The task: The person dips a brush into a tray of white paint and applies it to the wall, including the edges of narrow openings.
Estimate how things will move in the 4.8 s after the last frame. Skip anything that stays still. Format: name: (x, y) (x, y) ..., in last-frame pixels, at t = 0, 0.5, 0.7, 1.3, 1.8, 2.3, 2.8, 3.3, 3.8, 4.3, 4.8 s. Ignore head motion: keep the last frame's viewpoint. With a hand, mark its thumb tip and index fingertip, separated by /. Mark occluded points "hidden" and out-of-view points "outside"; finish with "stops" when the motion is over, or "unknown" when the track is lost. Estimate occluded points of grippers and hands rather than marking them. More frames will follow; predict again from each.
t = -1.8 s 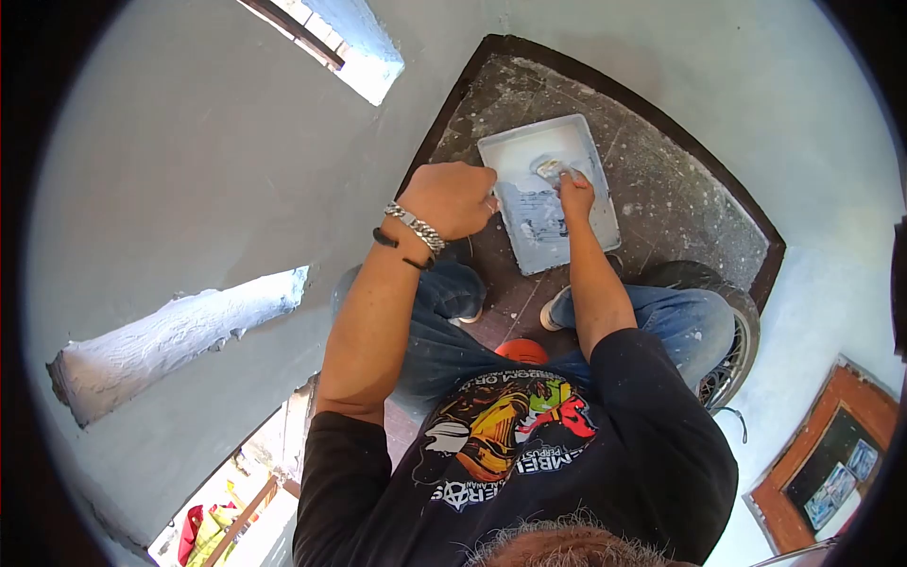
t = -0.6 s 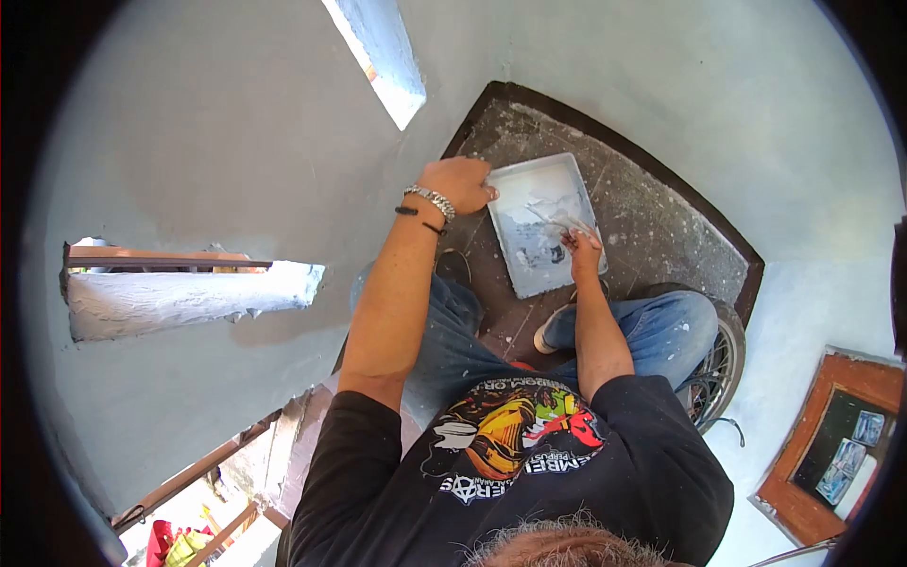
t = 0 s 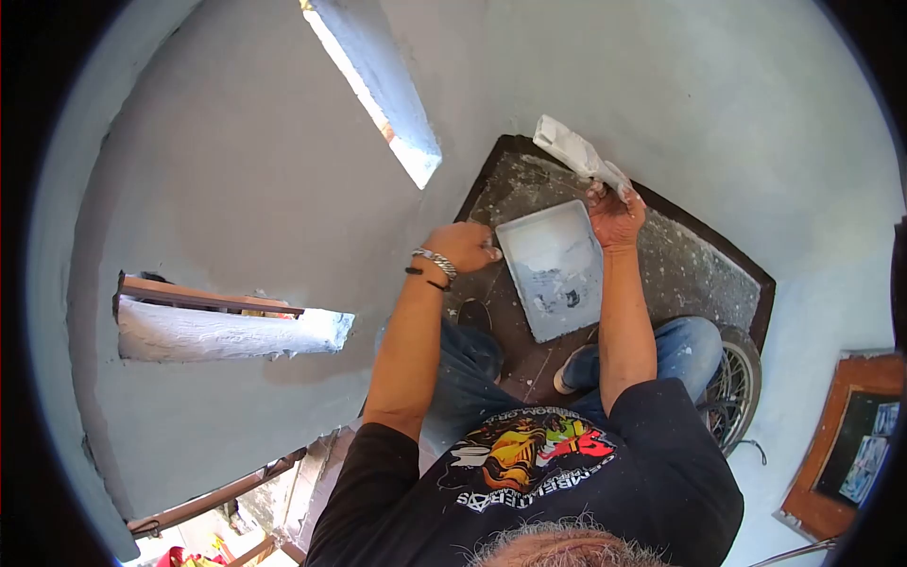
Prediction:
paint-covered wide paintbrush: (582, 159) (622, 179) (552, 116) (473, 5) (459, 50) outside (454, 84) (464, 69) (486, 126) (487, 122) (490, 113)
left hand: (498, 255)/(482, 247) (497, 252)/(482, 243) (515, 271)/(501, 262) (524, 273)/(512, 262) (529, 298)/(520, 283) (530, 300)/(518, 286) (530, 298)/(519, 283) (532, 299)/(522, 285) (532, 304)/(522, 291) stops
right hand: (628, 190)/(607, 164) (658, 208)/(638, 183) (591, 135)/(575, 119) outside (479, 32)/(475, 41) outside (475, 68)/(473, 75) (483, 57)/(481, 62) (497, 124)/(495, 128) (501, 119)/(497, 121) (504, 111)/(500, 113)

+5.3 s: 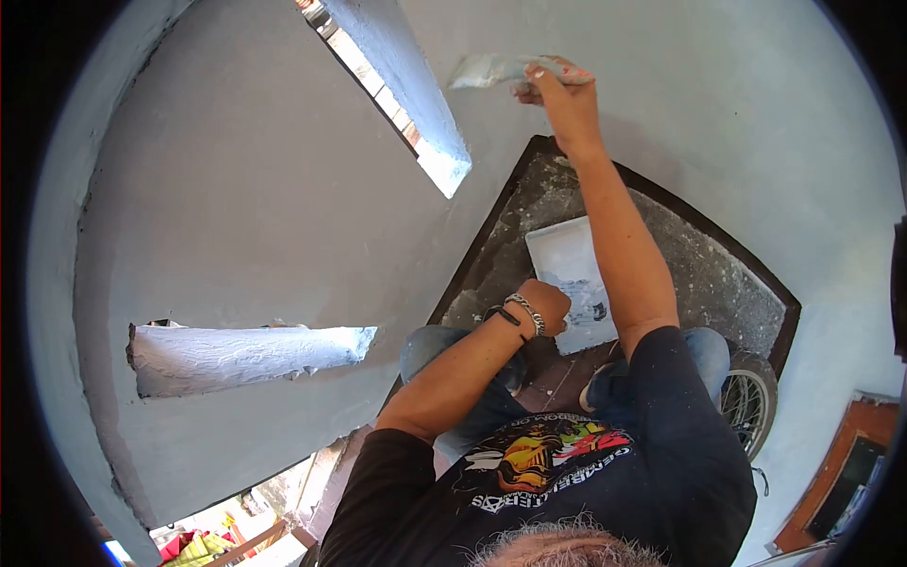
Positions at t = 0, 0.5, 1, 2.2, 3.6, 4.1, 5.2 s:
paint-covered wide paintbrush: (510, 69) (496, 98) (506, 117) outside (611, 166) (585, 281) (580, 291)
left hand: (557, 328)/(549, 313) (556, 327)/(547, 313) (553, 324)/(543, 313) (549, 327)/(538, 311) (570, 317)/(560, 302) (520, 223)/(502, 217) (532, 237)/(515, 229)
right hand: (531, 70)/(524, 70) (511, 89)/(507, 93) (520, 108)/(518, 111) outside (617, 184)/(621, 169) (599, 271)/(601, 275) (582, 306)/(585, 301)

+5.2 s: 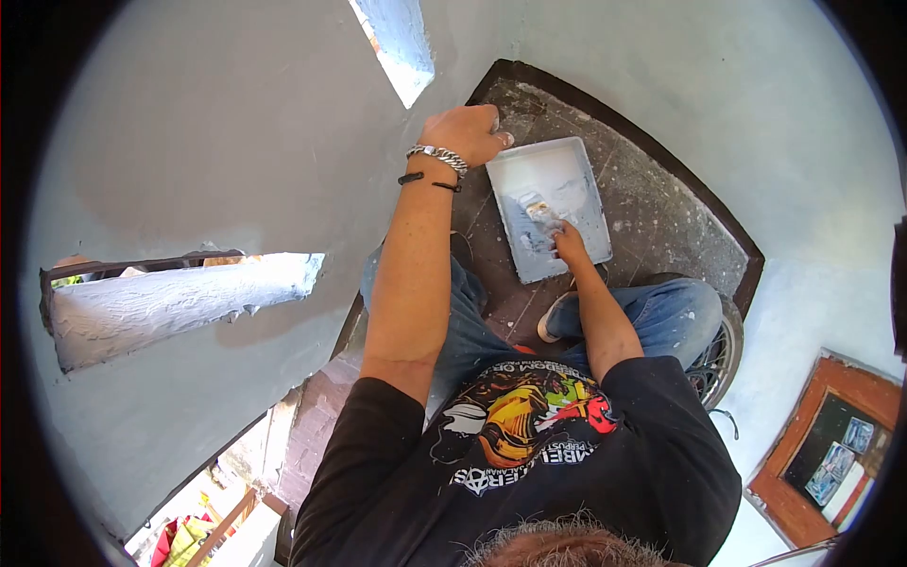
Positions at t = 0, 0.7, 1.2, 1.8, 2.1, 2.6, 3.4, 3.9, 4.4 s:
paint-covered wide paintbrush: (544, 215) (573, 204) (590, 53) hidden hidden hidden outside outside outside
left hand: (507, 141)/(486, 134) (499, 139)/(480, 127) (486, 142)/(466, 132) (500, 145)/(481, 133) (499, 147)/(479, 134) (502, 148)/(482, 137) stops
right hand: (546, 232)/(549, 227) (588, 218)/(583, 225) (600, 111)/(605, 91) unknown

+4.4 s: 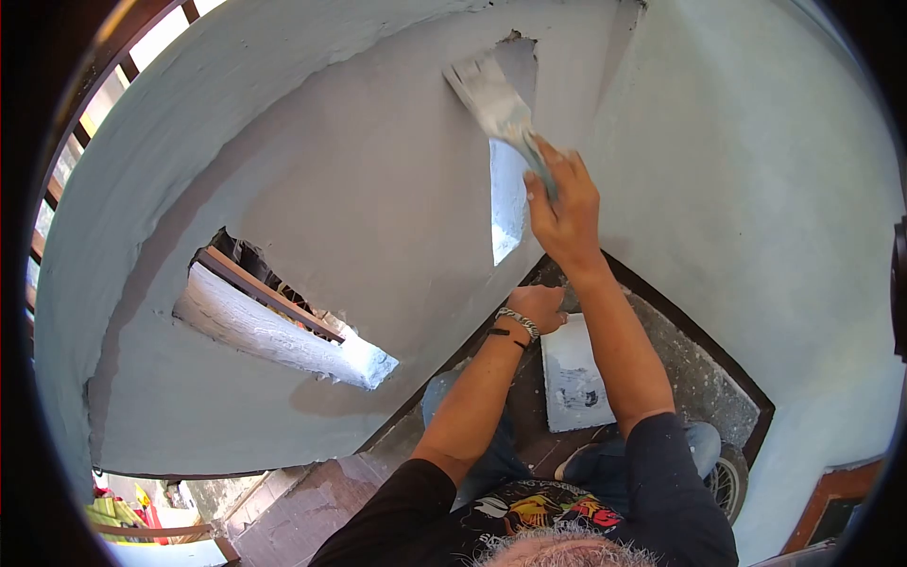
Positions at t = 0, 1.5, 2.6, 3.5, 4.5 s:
paint-covered wide paintbrush: (506, 118) (533, 145) (521, 213) (509, 266) (509, 169)
left hand: (565, 319)/(554, 304) (575, 386)/(573, 371) (573, 392)/(573, 379) (566, 419)/(568, 402) (566, 412)/(559, 396)
right hand: (536, 174)/(536, 136) (559, 197)/(552, 168) (554, 244)/(534, 246) (535, 285)/(526, 285) (545, 207)/(529, 206)

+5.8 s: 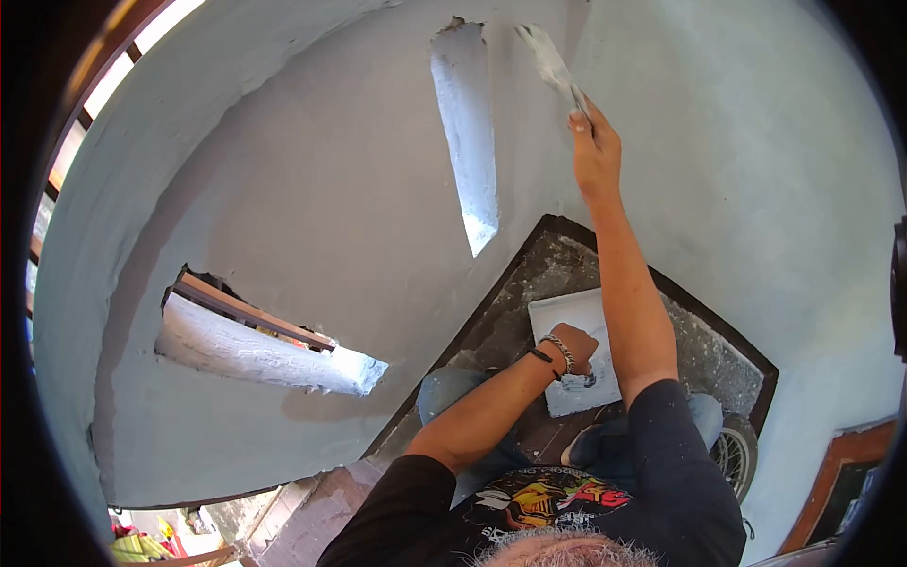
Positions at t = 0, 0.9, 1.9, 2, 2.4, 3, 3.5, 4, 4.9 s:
paint-covered wide paintbrush: (558, 77) (546, 207) (552, 184) (559, 142) (560, 40) (555, 22) (524, 25) (551, 61) (550, 22)
left hand: (583, 370)/(579, 354) (586, 394)/(577, 377) (588, 376)/(580, 360) (587, 378)/(578, 361) (579, 372)/(569, 355) stops
right hand: (575, 111)/(576, 94) (561, 233)/(560, 221) (577, 200)/(576, 189) (584, 169)/(583, 155) (582, 76)/(579, 66) (579, 55)/(578, 40) (558, 63)/(555, 43) (579, 88)/(579, 72) (571, 49)/(570, 37)

